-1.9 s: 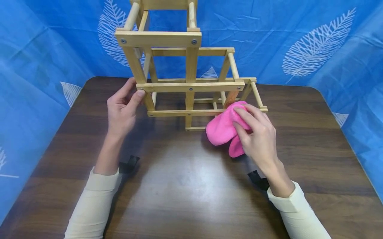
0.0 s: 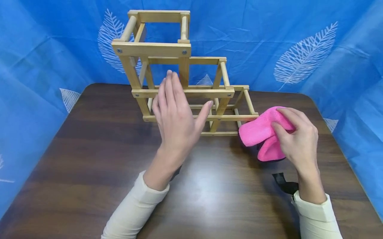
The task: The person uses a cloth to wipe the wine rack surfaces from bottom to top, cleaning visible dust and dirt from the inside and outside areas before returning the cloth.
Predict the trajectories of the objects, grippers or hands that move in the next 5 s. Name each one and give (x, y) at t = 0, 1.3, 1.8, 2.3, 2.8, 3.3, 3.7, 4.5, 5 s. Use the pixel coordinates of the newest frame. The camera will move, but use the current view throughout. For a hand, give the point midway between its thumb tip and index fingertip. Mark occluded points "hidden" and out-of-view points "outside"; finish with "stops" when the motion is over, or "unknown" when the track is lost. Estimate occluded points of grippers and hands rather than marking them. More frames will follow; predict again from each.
wooden wine rack: (183, 83) (190, 87) (200, 95) stops
pink cloth: (268, 132) (296, 132) (304, 133) (296, 132) (287, 133) (277, 126) (269, 86) (243, 53) (234, 79)
left hand: (193, 86) (176, 71) (177, 74) (184, 87) (184, 98) (180, 100) (180, 105) (178, 101) (178, 101)
right hand: (277, 114) (311, 113) (326, 114) (314, 114) (304, 115) (298, 108) (287, 67) (244, 41) (232, 68)

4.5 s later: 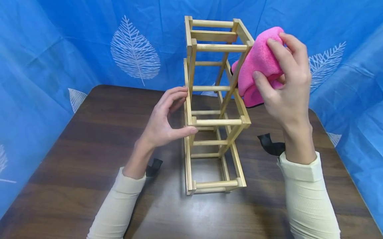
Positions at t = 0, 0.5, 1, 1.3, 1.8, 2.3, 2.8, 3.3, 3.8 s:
pink cloth: (262, 67) (251, 91) (250, 99) (255, 109) (263, 128) (256, 126) (260, 125) (259, 118) (258, 128)
right hand: (264, 56) (249, 81) (248, 92) (251, 104) (261, 123) (263, 121) (271, 114) (256, 119) (252, 135)

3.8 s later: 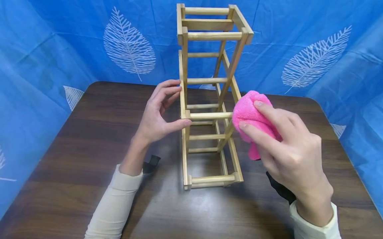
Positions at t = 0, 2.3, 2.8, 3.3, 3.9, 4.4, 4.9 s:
pink cloth: (254, 121) (243, 126) (242, 156) (245, 160) (253, 176) (251, 185) hidden
right hand: (247, 129) (218, 139) (240, 167) (238, 153) (245, 170) (249, 189) unknown

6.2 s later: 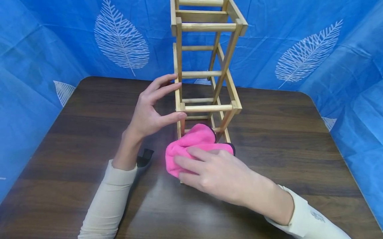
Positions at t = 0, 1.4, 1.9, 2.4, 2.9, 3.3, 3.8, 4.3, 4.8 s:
pink cloth: (196, 149) hidden (267, 119) (247, 119) (243, 137) (246, 152) (248, 161) (242, 151) (237, 129)

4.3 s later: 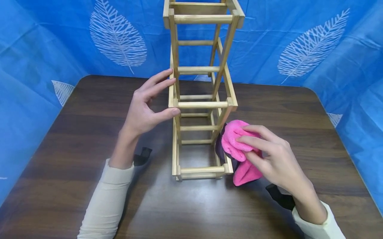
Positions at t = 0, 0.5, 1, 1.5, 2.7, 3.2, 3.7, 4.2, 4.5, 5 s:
pink cloth: (241, 150) (237, 127) (229, 111) (237, 127) (246, 175) (260, 105) (243, 102) (243, 111) (231, 129) (241, 130)
right hand: (241, 146) (236, 115) (231, 99) (235, 117) (249, 173) (265, 99) (230, 115) (227, 127) (222, 140) (234, 138)

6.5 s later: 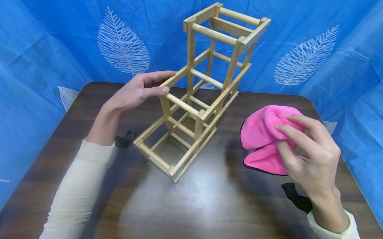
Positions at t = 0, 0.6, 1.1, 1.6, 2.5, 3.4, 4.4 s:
wooden wine rack: (204, 94) (205, 96) (209, 91) (213, 85) stops
pink cloth: (272, 138) (267, 141) (270, 143) (267, 142) (254, 85) (238, 97) hidden
left hand: (172, 81) (167, 146) (163, 137) (149, 109) (143, 101) stops
right hand: (281, 130) (279, 132) (279, 135) (281, 132) (258, 71) (222, 98) unknown

